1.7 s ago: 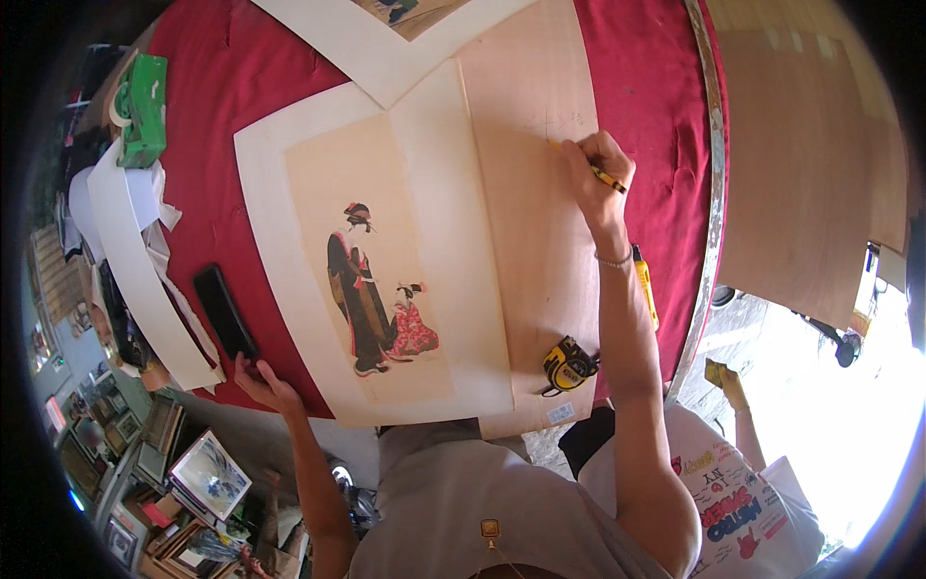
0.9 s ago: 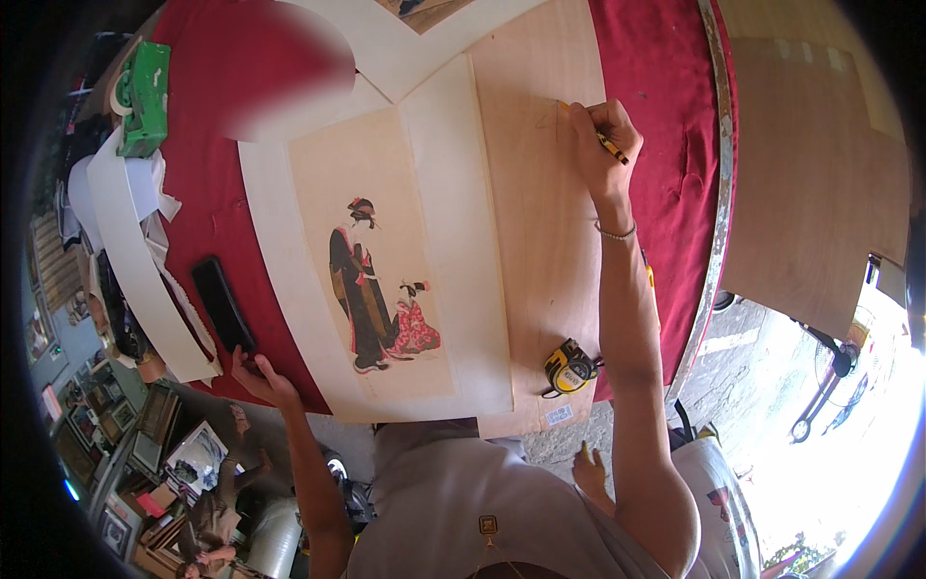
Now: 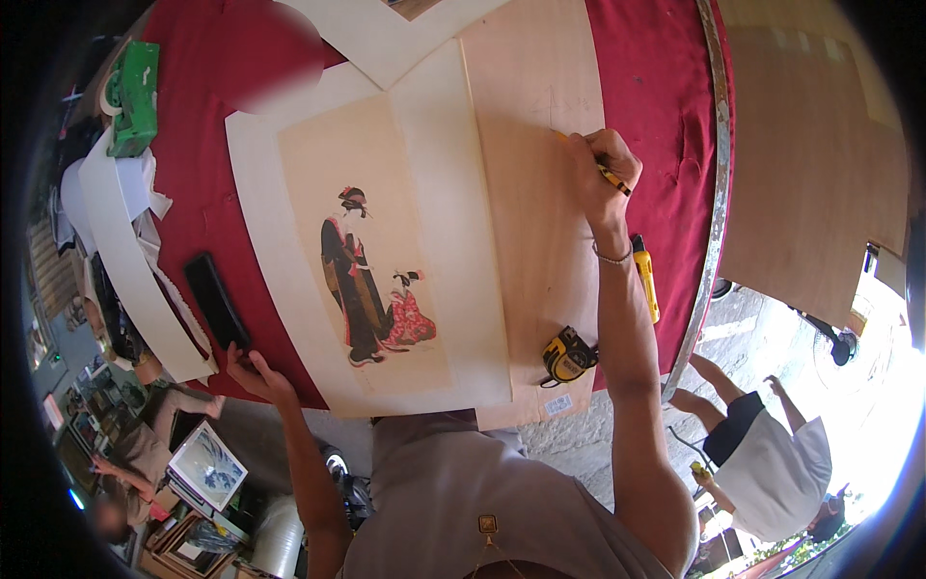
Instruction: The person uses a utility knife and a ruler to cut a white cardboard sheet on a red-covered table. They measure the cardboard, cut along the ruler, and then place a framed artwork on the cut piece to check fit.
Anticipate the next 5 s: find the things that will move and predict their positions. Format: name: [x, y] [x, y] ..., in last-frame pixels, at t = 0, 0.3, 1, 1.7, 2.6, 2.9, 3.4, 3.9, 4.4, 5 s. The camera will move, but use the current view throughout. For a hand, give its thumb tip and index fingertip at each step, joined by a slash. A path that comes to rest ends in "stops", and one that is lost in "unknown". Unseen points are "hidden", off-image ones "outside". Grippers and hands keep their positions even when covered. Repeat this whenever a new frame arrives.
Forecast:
yellow and black pencil: [596, 165] [597, 165] [604, 166] [607, 168] [611, 170] [612, 170] [620, 170] hidden hidden [695, 268]
left hand: [248, 353]/[232, 343] [248, 353]/[232, 343] [248, 352]/[231, 343] [248, 352]/[231, 343] [247, 352]/[230, 343] [247, 351]/[231, 342] [248, 347]/[232, 340] [259, 332]/[239, 327] [259, 318]/[232, 315] [377, 413]/[366, 393]
right hand: [575, 136]/[586, 155] [577, 138]/[587, 154] [585, 137]/[593, 155] [592, 141]/[599, 160] [596, 141]/[603, 162] [596, 142]/[603, 163] [609, 137]/[610, 161] [666, 229]/[677, 204] [672, 435]/[707, 412] unknown

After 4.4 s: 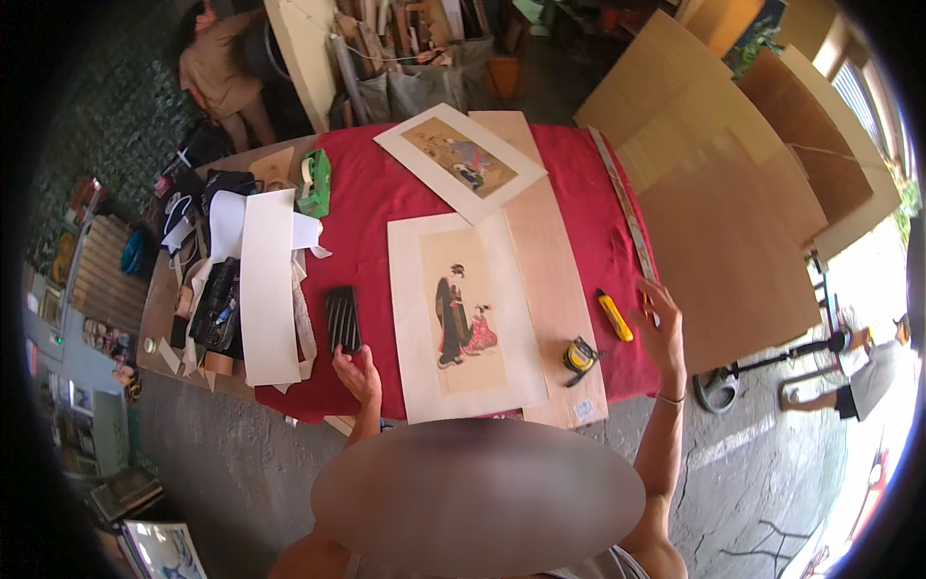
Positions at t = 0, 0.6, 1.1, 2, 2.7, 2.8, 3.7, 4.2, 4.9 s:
black smartphone: [342, 318] [342, 318] [342, 318] [342, 318] [345, 306] [347, 308] [364, 254] stops
Japanese print of a blue-robed figure on brown background: [459, 156] [459, 156] [459, 156] [459, 156] [459, 156] [459, 156] [472, 161] [494, 155] [459, 267]
left hand: [367, 346]/[340, 344] [441, 440]/[433, 426] [503, 463]/[508, 458] [451, 397]/[433, 389] [364, 310]/[333, 295] [367, 309]/[335, 293] [388, 289]/[347, 265] [497, 183]/[468, 195] [419, 341]/[405, 329]
right hand: [640, 318]/[641, 284] outside [700, 573]/[710, 573] [538, 382]/[541, 362] [530, 408]/[540, 397] [526, 412]/[536, 401] [541, 194]/[549, 185] [569, 169]/[570, 165] [557, 342]/[553, 341]

